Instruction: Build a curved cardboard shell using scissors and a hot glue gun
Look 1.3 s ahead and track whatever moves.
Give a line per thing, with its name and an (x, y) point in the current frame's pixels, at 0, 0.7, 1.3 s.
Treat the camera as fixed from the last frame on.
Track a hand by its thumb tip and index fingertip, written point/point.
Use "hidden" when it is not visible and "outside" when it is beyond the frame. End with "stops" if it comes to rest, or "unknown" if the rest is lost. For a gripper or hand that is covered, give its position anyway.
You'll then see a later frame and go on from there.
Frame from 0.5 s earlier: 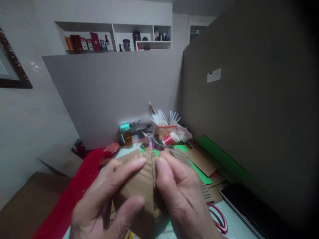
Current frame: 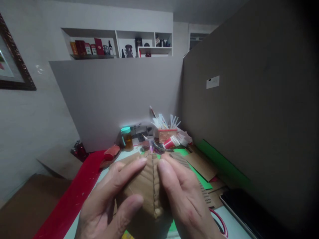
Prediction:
curved brown cardboard shell: (148, 190) (141, 199) (133, 202)
left hand: (143, 187)/(142, 163) (135, 181)/(136, 165) (132, 178)/(131, 178)
right hand: (159, 158)/(165, 188) (150, 168)/(167, 195) (146, 170)/(160, 198)

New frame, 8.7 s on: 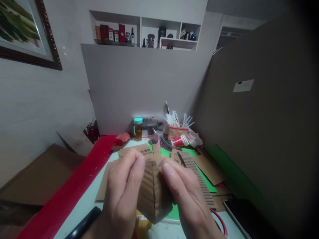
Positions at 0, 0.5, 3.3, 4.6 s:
curved brown cardboard shell: (153, 191) (141, 182) (165, 164) (181, 155)
left hand: (147, 155)/(145, 180) (135, 141)/(137, 152) unknown
right hand: (168, 162)/(170, 193) (186, 147)/(186, 173) (185, 153)/(174, 143) (196, 149)/(203, 161)

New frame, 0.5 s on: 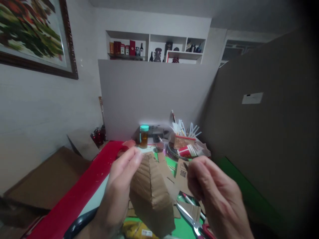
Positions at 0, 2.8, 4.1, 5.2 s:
curved brown cardboard shell: (151, 193) (174, 176) (189, 168) hidden
right hand: (195, 160)/(196, 187) (194, 166)/(183, 154) (206, 162)/(213, 175) unknown

